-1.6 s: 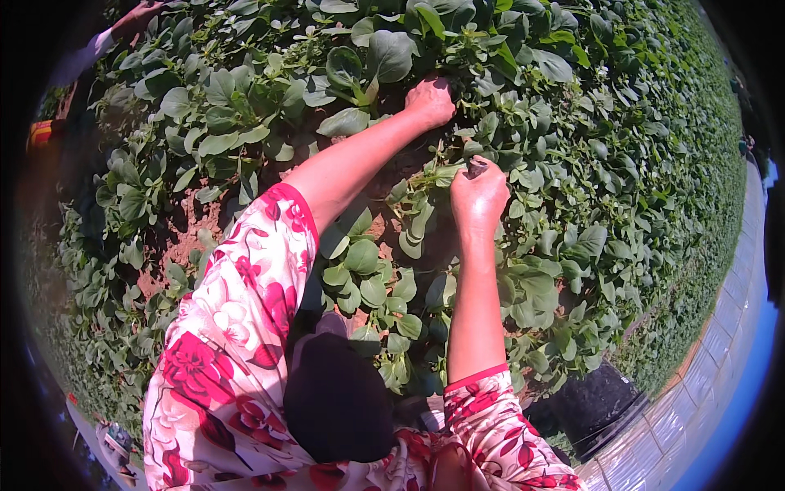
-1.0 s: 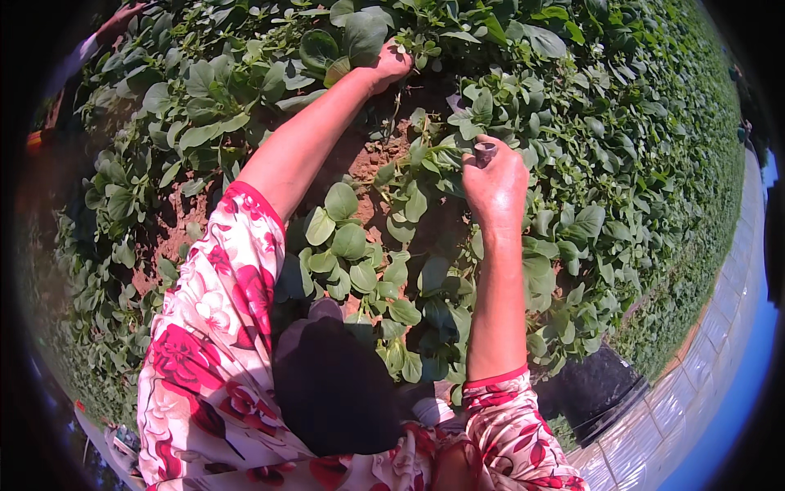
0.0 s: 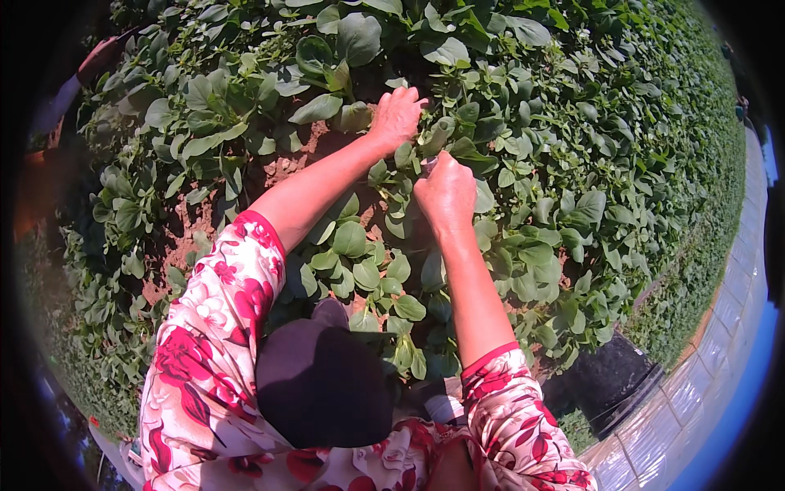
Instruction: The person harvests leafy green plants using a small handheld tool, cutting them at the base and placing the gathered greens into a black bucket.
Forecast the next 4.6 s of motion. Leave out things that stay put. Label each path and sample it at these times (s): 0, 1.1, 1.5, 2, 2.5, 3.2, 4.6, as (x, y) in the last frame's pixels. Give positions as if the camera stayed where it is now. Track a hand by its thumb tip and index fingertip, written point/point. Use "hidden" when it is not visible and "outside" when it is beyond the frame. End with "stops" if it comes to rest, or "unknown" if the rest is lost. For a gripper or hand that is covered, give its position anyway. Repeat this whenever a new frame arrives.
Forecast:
small metal weeding knife: (429, 164) (462, 149) (460, 129) (486, 134) (488, 115) (478, 144) (471, 109)
large bunch of leafy weeds with roots: (435, 83) (459, 69) (475, 66) (452, 52) (476, 57) (479, 59) (469, 53)
left hand: (417, 121)/(423, 108) (450, 101)/(449, 89) (464, 96)/(464, 87) (451, 67)/(455, 63) (475, 92)/(472, 82) (468, 88)/(473, 76) (456, 73)/(464, 75)
right hand: (435, 178)/(438, 171) (457, 153)/(462, 143) (468, 158)/(468, 145) (493, 166)/(497, 154) (484, 126)/(485, 115) (480, 155)/(480, 132) (468, 123)/(468, 119)

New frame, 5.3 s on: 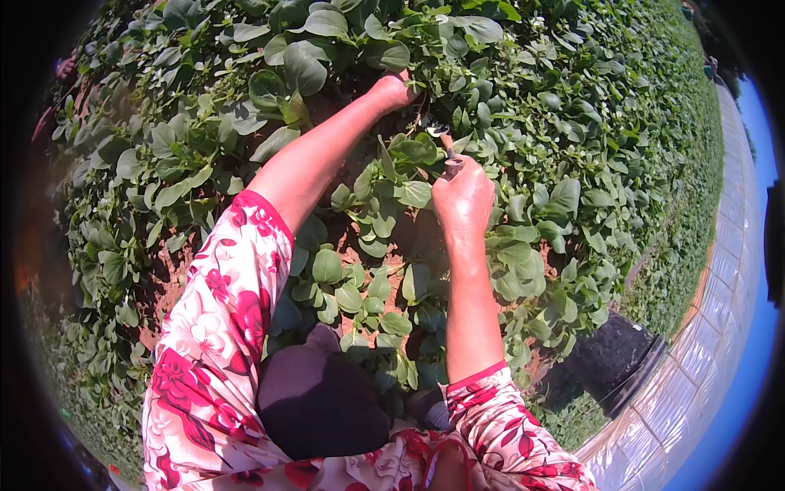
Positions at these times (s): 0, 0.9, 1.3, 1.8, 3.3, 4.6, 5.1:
small metal weeding knife: (446, 144) (474, 121) (463, 93) (454, 93) (471, 108) (514, 109) (494, 94)
large bunch of leafy weeds with roots: (421, 63) (439, 52) (442, 41) (451, 51) (472, 49) (504, 58) (481, 48)
left hand: (428, 87)/(421, 77) (428, 74)/(428, 67) (435, 64)/(432, 62) (451, 82)/(454, 72) (455, 88)/(460, 78) (487, 70)/(491, 63) (467, 76)/(472, 69)
right hand: (451, 176)/(451, 161) (474, 133)/(478, 124) (456, 100)/(456, 95) (461, 104)/(461, 95) (479, 118)/(479, 111) (512, 115)/(509, 111) (498, 105)/(500, 107)

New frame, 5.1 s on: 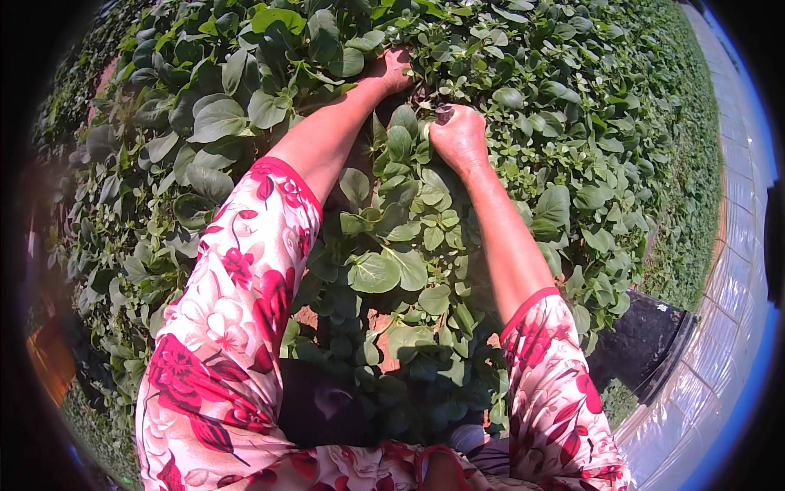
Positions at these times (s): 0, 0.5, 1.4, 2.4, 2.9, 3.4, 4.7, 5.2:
small metal weeding knife: (439, 113) (405, 149) (482, 171) (470, 185) (455, 174) (460, 187) (471, 186) (483, 168)
large bunch of leafy weeds with roots: (423, 52) (387, 95) (458, 93) (432, 67) (439, 104) (413, 88) (455, 96) (494, 111)
left hand: (417, 88)/(420, 77) (391, 113)/(394, 102) (446, 115)/(444, 104) (418, 105)/(426, 96) (425, 132)/(430, 118) (415, 112)/(414, 96) (444, 121)/(444, 108) (455, 139)/(471, 117)
right hand: (446, 126)/(450, 126) (416, 165)/(421, 159) (489, 201)/(485, 188) (482, 226)/(482, 210) (451, 186)/(448, 177) (472, 218)/(471, 205) (477, 208)/(477, 199) (478, 174)/(482, 172)

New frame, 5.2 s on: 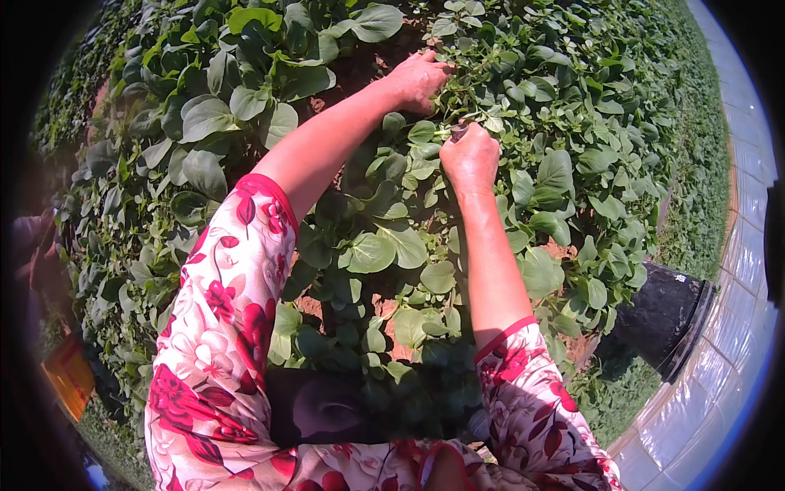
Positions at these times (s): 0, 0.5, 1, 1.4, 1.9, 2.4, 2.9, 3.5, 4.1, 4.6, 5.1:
small metal weeding knife: (457, 130) (465, 143) (467, 138) (457, 149) (465, 141) (485, 159) (484, 156) (536, 167) (581, 349) (563, 351) (556, 350)
large bunch of leafy weeds with roots: (461, 71) (463, 67) (467, 79) (458, 90) (365, 41) (349, 36) (471, 90) (419, 12) (731, 302) hidden hidden
left hand: (426, 107)/(438, 82) (437, 107)/(445, 88) (431, 104)/(443, 89) (421, 116)/(432, 100) (363, 68)/(373, 69) (363, 67)/(367, 74) (459, 117)/(456, 108) (451, 40)/(451, 38) (739, 304)/(737, 287) (682, 333)/(681, 320) (475, 281)/(465, 267)
right hand: (453, 137)/(457, 135) (478, 163)/(478, 149) (471, 152)/(470, 146) (461, 168)/(462, 160) (484, 171)/(484, 157) (510, 188)/(506, 176) (485, 163)/(481, 155) (564, 208)/(560, 193) (579, 372)/(579, 363) (553, 374)/(557, 366) (553, 372)/(556, 363)

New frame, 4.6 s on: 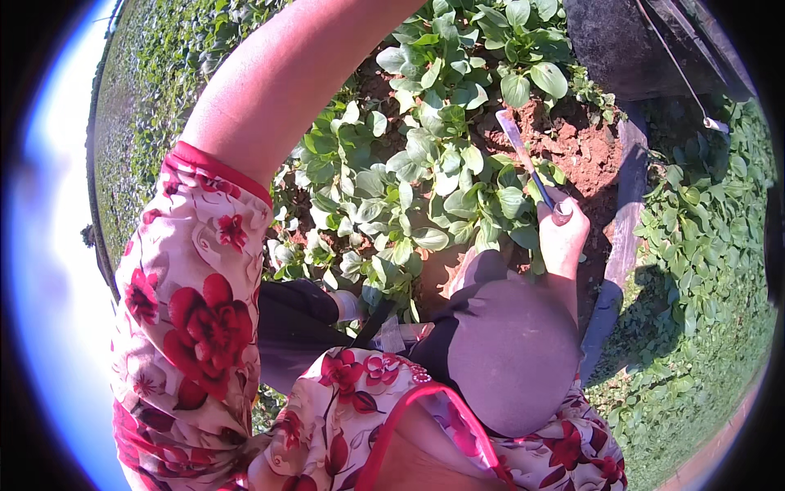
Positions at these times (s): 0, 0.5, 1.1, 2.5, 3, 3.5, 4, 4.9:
small metal weeding knife: (527, 163) (523, 167) (470, 128) (408, 183) (367, 192) (319, 188) (311, 176) (316, 190)
left hand: outside (321, 164)/(321, 160) (219, 183)/(221, 184) (343, 160)/(343, 163) (322, 145)/(316, 136) (292, 164)/(285, 161) stops
right hand: (540, 203)/(542, 189) (543, 201)/(545, 187) (522, 171)/(521, 156) (410, 198)/(408, 180) (378, 195)/(369, 178) (345, 196)/(342, 190) (333, 193)/(325, 181) (329, 197)/(326, 192)

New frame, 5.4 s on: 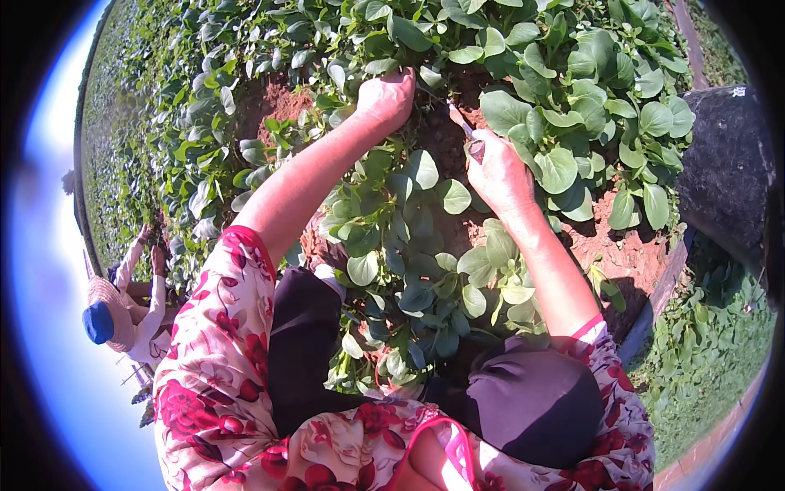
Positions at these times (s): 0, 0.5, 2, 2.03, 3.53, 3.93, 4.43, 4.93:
small metal weeding knife: (465, 128) (438, 111) (450, 206) (453, 206) (438, 170) (439, 185) (429, 179) (401, 185)
small bunch of thin weeds: (420, 86) (388, 86) (414, 157) (414, 163) (401, 196) (410, 170) (407, 157) (300, 134)
left hand: (405, 92)/(405, 87) (395, 76)/(396, 73) (400, 178)/(397, 175) (399, 180)/(397, 176) (383, 207)/(385, 195) (385, 167)/(386, 163) (380, 159)/(380, 156) (290, 142)/(294, 127)
right hand: (475, 151)/(473, 139) (465, 124)/(462, 119) (466, 214)/(463, 205) (465, 212)/(462, 203) (475, 192)/(467, 176) (471, 207)/(466, 191) (447, 194)/(437, 183) (447, 203)/(434, 196)

